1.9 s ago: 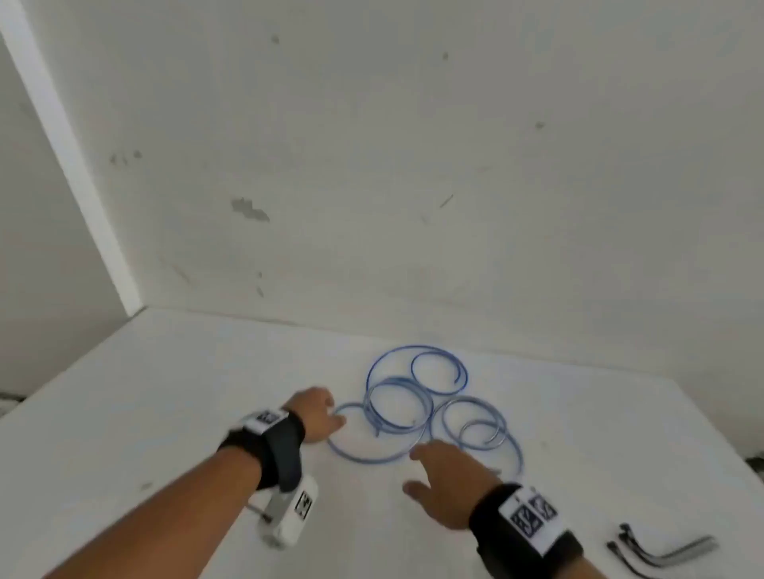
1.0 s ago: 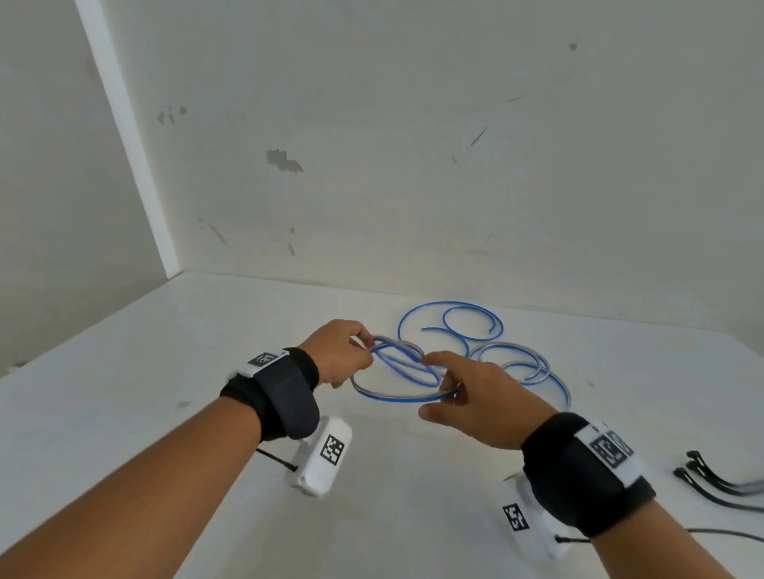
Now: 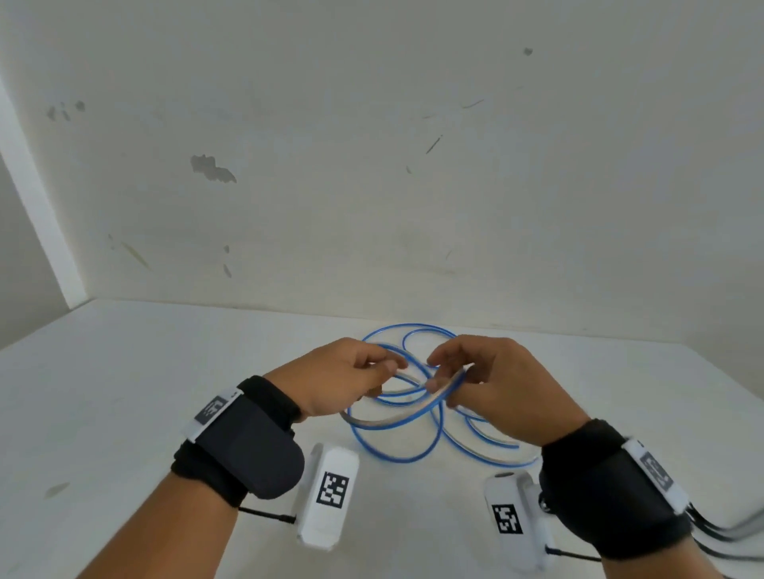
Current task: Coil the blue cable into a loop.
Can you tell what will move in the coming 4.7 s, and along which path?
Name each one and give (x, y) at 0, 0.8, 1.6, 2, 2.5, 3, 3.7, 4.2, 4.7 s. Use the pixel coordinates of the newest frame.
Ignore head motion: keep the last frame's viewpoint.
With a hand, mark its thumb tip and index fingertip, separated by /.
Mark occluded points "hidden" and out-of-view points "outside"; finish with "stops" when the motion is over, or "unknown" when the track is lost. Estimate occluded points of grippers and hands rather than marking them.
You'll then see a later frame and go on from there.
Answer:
blue cable: (400, 408) (438, 398) (465, 397) (474, 391) (455, 352) (469, 378) (462, 350) (482, 381) (473, 413)
left hand: (397, 358)/(411, 368) (442, 351)/(456, 338) (455, 327)/(456, 349) (458, 325)/(464, 348) (331, 263)/(338, 269) (387, 299)/(398, 315) (417, 319)/(432, 336) (439, 330)/(453, 343) (452, 340)/(476, 360)
right hand: (438, 386)/(430, 369) (479, 349)/(471, 345) (488, 323)/(476, 325) (524, 300)/(506, 306) (530, 374)/(505, 366) (554, 312)/(540, 325) (487, 334)/(495, 323) (515, 330)/(500, 326) (474, 343)/(464, 336)

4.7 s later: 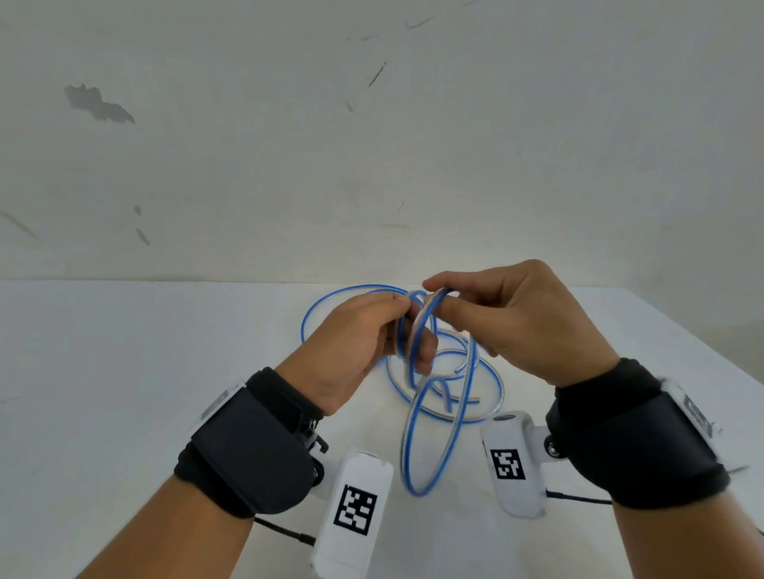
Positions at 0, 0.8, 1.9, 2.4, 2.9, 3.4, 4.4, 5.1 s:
blue cable: (432, 376) (414, 309) (374, 264) (405, 293) (420, 339) (417, 348) (327, 258) (390, 309)
left hand: (406, 298)/(434, 317) (391, 277)/(399, 313) (294, 241)/(312, 248) (346, 246)/(364, 274) (388, 279)/(401, 317) (400, 274)/(404, 335) (277, 228)/(288, 240) (358, 262)/(374, 285)
right hand: (430, 299)/(418, 291) (508, 241)/(507, 236) (498, 296)/(492, 276) (457, 268)/(467, 224) (422, 289)/(422, 289) (416, 291)/(433, 302) (528, 288)/(517, 287) (441, 299)/(450, 251)

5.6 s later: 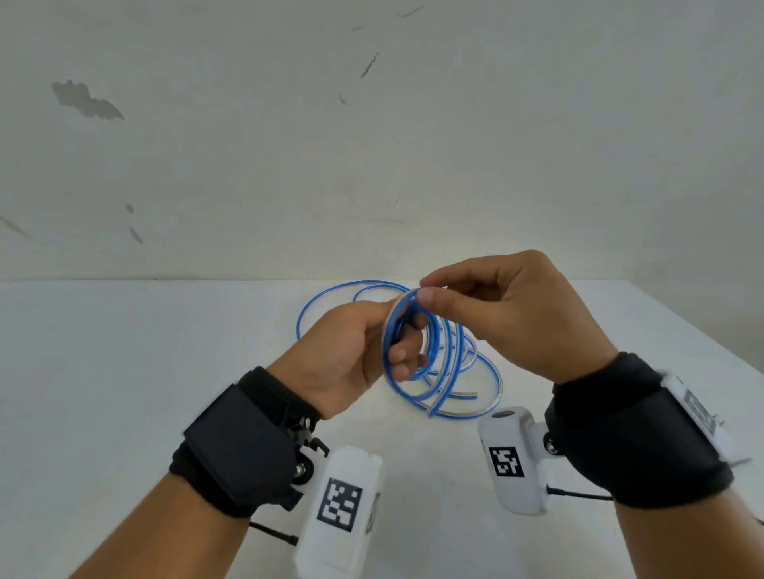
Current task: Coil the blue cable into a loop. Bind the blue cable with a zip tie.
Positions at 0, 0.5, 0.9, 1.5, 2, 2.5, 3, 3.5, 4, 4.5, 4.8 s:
blue cable: (420, 344) (413, 338) (405, 328) (377, 282) (378, 269) (377, 248) (389, 266) (417, 316) (413, 333) (411, 331) (482, 395)
left hand: (409, 304)/(424, 327) (393, 268)/(405, 325) (401, 258)/(414, 320) (350, 226)/(366, 263) (342, 241)/(372, 252) (404, 301)/(403, 240) (403, 273)/(417, 258) (411, 285)/(431, 332) (411, 283)/(430, 321) (396, 276)/(417, 307) (480, 348)/(481, 383)
right hand: (421, 288)/(419, 286) (436, 283)/(444, 296) (482, 244)/(486, 253) (435, 298)/(442, 285) (410, 298)/(415, 285) (414, 294)/(397, 276) (428, 296)/(423, 300) (432, 294)/(402, 261) (425, 293)/(396, 292) (421, 285)/(400, 279) (542, 330)/(530, 344)

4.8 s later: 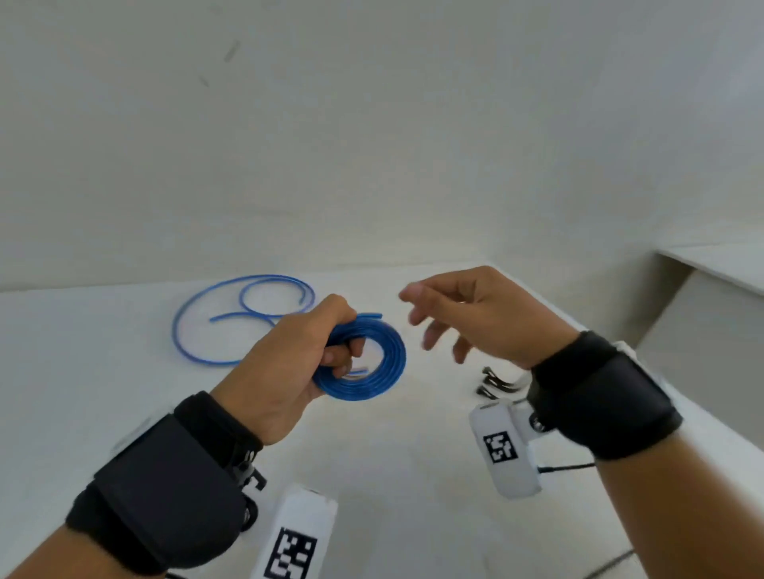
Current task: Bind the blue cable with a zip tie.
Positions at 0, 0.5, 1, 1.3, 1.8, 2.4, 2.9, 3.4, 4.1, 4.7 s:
blue cable: (361, 357) (384, 373) (355, 354) (333, 348) (302, 332) (305, 331) (325, 335) (357, 347) (358, 373) (351, 382)
black zip tie: hidden (491, 379) (473, 367) (399, 311) (364, 310) (352, 323) (354, 332) (367, 352) (361, 368) (369, 348)
left hand: (356, 316)/(359, 347) (383, 325)/(391, 352) (350, 311)/(367, 325) (323, 306)/(340, 328) (287, 292)/(302, 317) (286, 296)/(305, 300) (320, 307)/(334, 310) (357, 337)/(352, 366) (359, 359)/(343, 392) (354, 342)/(363, 346)
right hand: (406, 293)/(400, 308) (491, 389)/(503, 387) (456, 334)/(464, 349) (446, 268)/(431, 275) (407, 285)/(391, 296) (396, 315)/(377, 327) (388, 317)/(374, 329) (379, 325)/(370, 319) (379, 331)/(370, 336) (378, 329)/(370, 334)

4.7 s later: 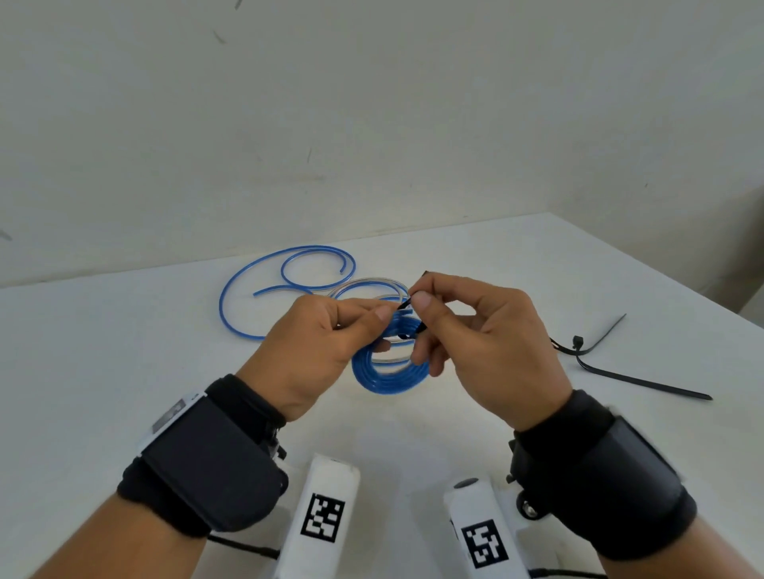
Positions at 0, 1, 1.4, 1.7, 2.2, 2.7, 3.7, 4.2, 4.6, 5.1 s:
blue cable: (392, 356) (397, 362) (393, 365) (401, 372) (403, 369) (427, 392) (391, 402) (362, 415) (371, 388) (395, 418)
black zip tie: (409, 318) (406, 304) (404, 306) (406, 310) (421, 322) (432, 317) (408, 302) (383, 310) (376, 296) (421, 318)
left hand: (393, 311)/(404, 315) (387, 302)/(404, 288) (390, 309)/(409, 295) (397, 310)/(417, 282) (404, 308)/(425, 291) (417, 322)/(440, 316) (395, 317)/(415, 346) (378, 326)/(394, 352) (381, 328)/(398, 335) (410, 338)/(425, 366)
right hand: (419, 295)/(409, 302) (418, 291)/(421, 279) (407, 301)/(412, 298) (407, 309)/(406, 280) (416, 295)/(408, 284) (439, 276)/(433, 274) (433, 284)/(420, 303) (378, 352)/(398, 384) (407, 338)/(425, 357) (409, 305)/(392, 325)

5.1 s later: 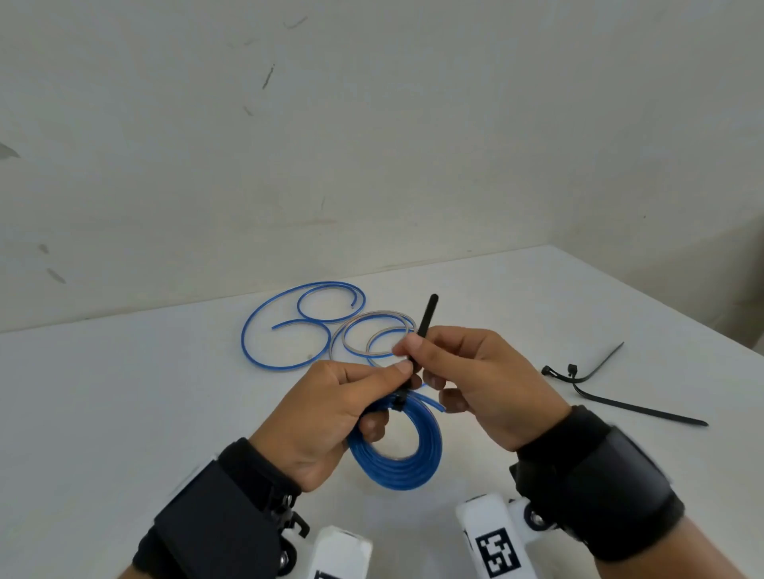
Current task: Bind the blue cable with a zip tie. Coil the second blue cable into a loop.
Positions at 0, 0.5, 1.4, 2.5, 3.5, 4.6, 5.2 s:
blue cable: (396, 439) (387, 441) (34, 441) (8, 460) stops
black zip tie: (418, 349) (409, 348) (38, 403) (51, 424) stops
blue cable: (302, 324) (302, 324) (302, 324) (298, 332) (307, 260) (359, 274) (367, 291)
left hand: (409, 367)/(423, 392) (396, 368)/(412, 398) (14, 452)/(36, 423) (206, 396)/(224, 400) (334, 250)/(363, 248) (333, 266)/(364, 264) (314, 236)/(331, 258)
right hand: (407, 337)/(393, 355) (406, 326)/(392, 354) (169, 422)/(197, 427) (275, 354)/(275, 360) (372, 266)/(330, 253) (330, 298)/(321, 284) (362, 222)/(347, 227)

